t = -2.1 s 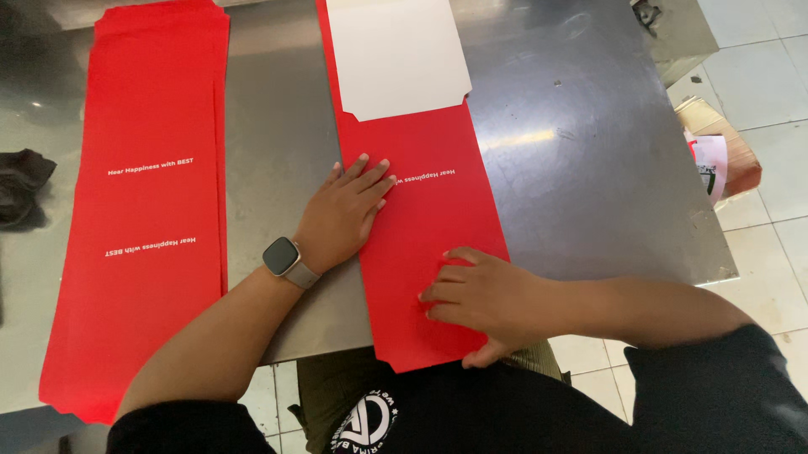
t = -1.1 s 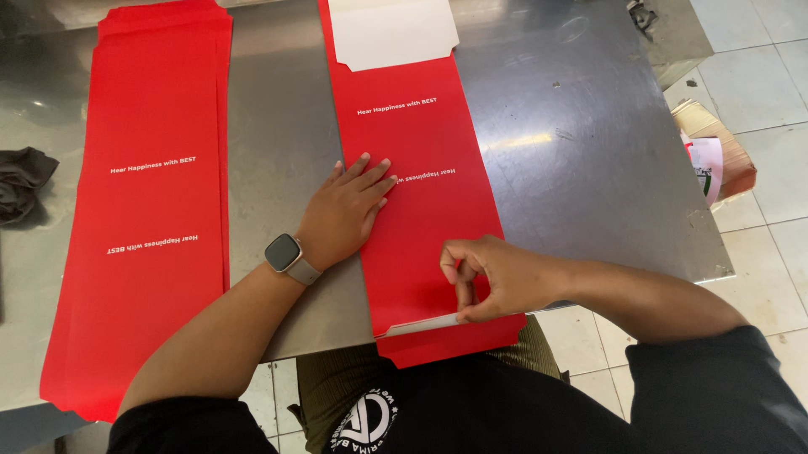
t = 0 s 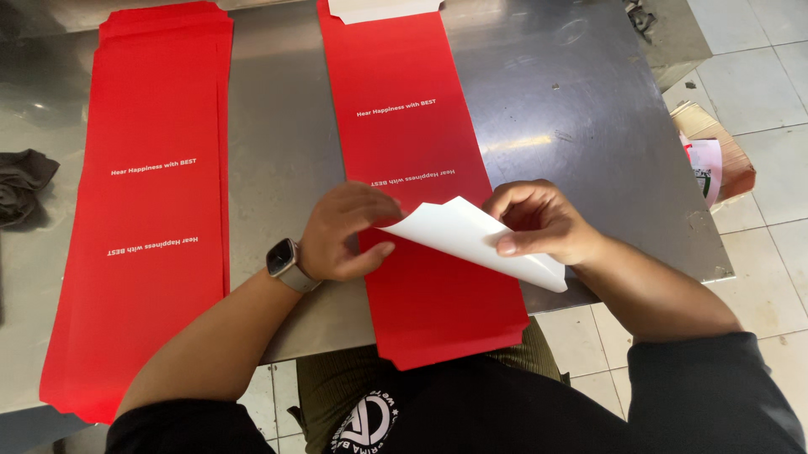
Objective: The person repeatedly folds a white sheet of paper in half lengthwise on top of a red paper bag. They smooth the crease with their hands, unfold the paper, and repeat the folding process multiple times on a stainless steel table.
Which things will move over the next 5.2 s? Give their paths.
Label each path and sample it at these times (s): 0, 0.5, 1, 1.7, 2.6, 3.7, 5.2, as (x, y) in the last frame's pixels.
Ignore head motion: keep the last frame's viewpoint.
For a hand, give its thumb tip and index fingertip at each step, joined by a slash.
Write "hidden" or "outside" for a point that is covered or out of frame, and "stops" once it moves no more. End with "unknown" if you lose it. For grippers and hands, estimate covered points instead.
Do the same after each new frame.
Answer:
long red sheet with white back: (414, 166) (426, 199) (439, 203) (451, 182) (432, 196) (404, 125) (409, 120)
left hand: (389, 251)/(402, 219) (411, 313)/(438, 304) (425, 310)/(442, 308) (379, 220)/(409, 200) (399, 221)/(388, 213) (383, 210)/(409, 196) (384, 214)/(407, 198)
right hand: (500, 246)/(485, 229) (440, 261)/(403, 238) (444, 275)/(410, 273) (472, 251)/(468, 247) (504, 201)/(529, 208) (482, 239)/(457, 189) (463, 270)/(417, 223)

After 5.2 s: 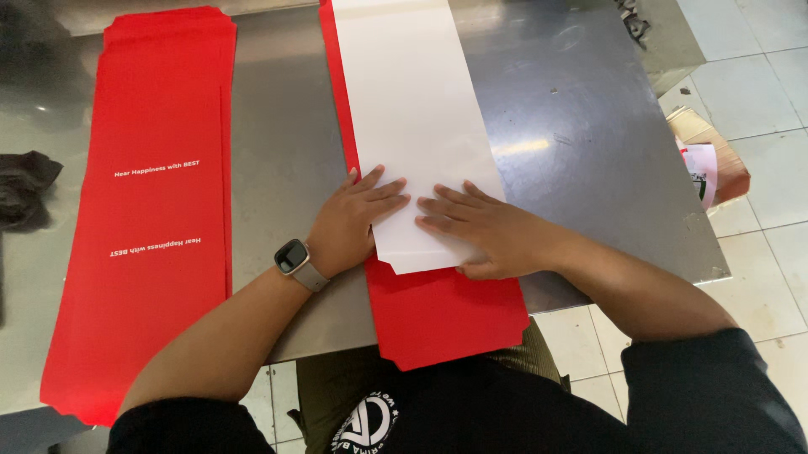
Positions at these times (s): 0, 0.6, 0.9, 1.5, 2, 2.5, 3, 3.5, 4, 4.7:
long red sheet with white back: (414, 120) (411, 111) (411, 103) (409, 90) (405, 60) stops
long red sheet with white back: (448, 309) (448, 309) (448, 309) (448, 309) (448, 309) (448, 309) (423, 176) (421, 166) (423, 178) (436, 181)
left hand: (386, 214)/(409, 199) (380, 218)/(410, 198) (379, 218)/(410, 199) (394, 212)/(410, 200) (393, 212)/(408, 201) (392, 213)/(409, 200) (392, 217)/(408, 206) (406, 305)/(413, 282) (429, 314)/(443, 300) (437, 311)/(447, 297)
right hand: (465, 269)/(419, 223) (454, 252)/(418, 213) (445, 249)/(417, 212) (442, 255)/(416, 223) (456, 362)/(422, 287) (458, 359)/(438, 311) (472, 281)/(483, 280) (466, 233)/(451, 239) (424, 266)/(405, 255) (433, 287)/(431, 289)

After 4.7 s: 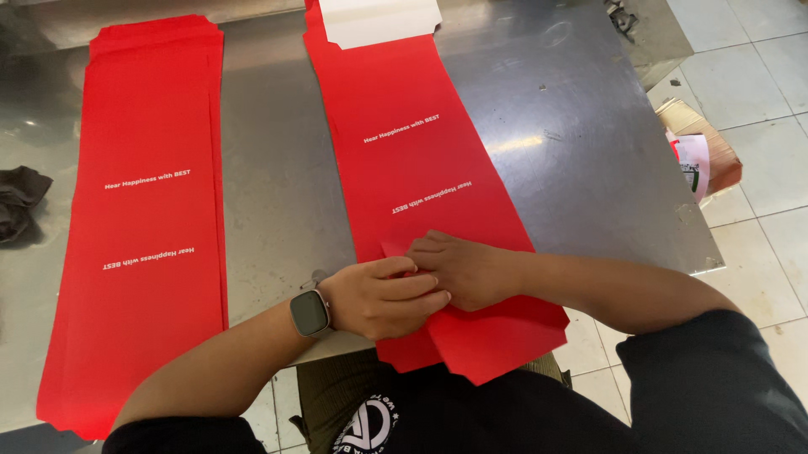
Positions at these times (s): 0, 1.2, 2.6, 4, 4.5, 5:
long red sheet with white back: (423, 187) (429, 176) (414, 168) (403, 125) stops
left hand: (432, 314)/(442, 300) (412, 248)/(421, 214) (395, 219)/(400, 215) (377, 237)/(405, 223) (384, 233)/(406, 223) (391, 231)/(405, 222)
right hand: (428, 289)/(427, 291) (451, 249)/(434, 253) (488, 187)/(494, 182) (475, 168)/(477, 150) (475, 163)/(475, 150) (470, 161)/(471, 150)

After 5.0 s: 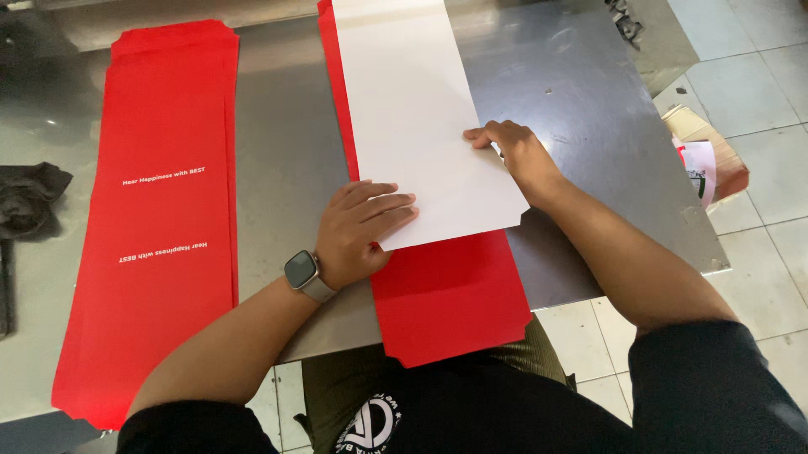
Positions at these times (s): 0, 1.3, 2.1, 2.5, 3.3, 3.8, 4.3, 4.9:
long red sheet with white back: (414, 117) (412, 107) (407, 94) (386, 26) stops
long red sheet with white back: (448, 294) (448, 294) (448, 294) (448, 294) (424, 180) (421, 171) (415, 165) (421, 180)
left hand: (400, 225)/(414, 216) (404, 223)/(416, 221) (403, 221)/(417, 214) (384, 205)/(407, 194) (389, 206)/(409, 201) (398, 234)/(409, 211) (412, 273)/(412, 255) (438, 313)/(451, 313)
right hand: (478, 159)/(479, 148) (475, 154)/(475, 143) (509, 143)/(482, 128) (422, 316)/(428, 275) (449, 322)/(423, 313) (451, 308)/(447, 263) (456, 246)/(457, 247) (427, 279)/(402, 269)

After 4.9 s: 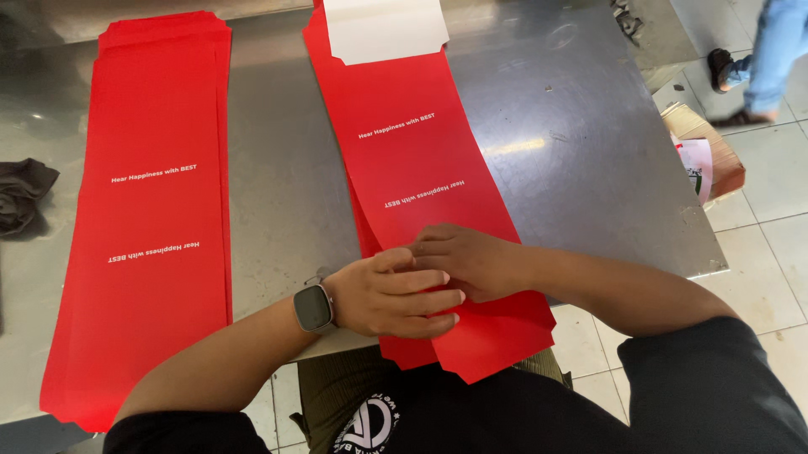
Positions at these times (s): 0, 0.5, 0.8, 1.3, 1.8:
long red sheet with white back: (419, 183) (446, 183) (452, 182) (454, 180) (460, 147)
left hand: (436, 318)/(449, 317) (437, 308)/(451, 302) (432, 297)/(451, 296) (422, 294)/(452, 281) (411, 285)/(446, 274)
right hand: (425, 282)/(400, 272) (436, 273)/(427, 272) (438, 268)/(431, 270) (448, 261)/(443, 262) (538, 210)/(552, 191)

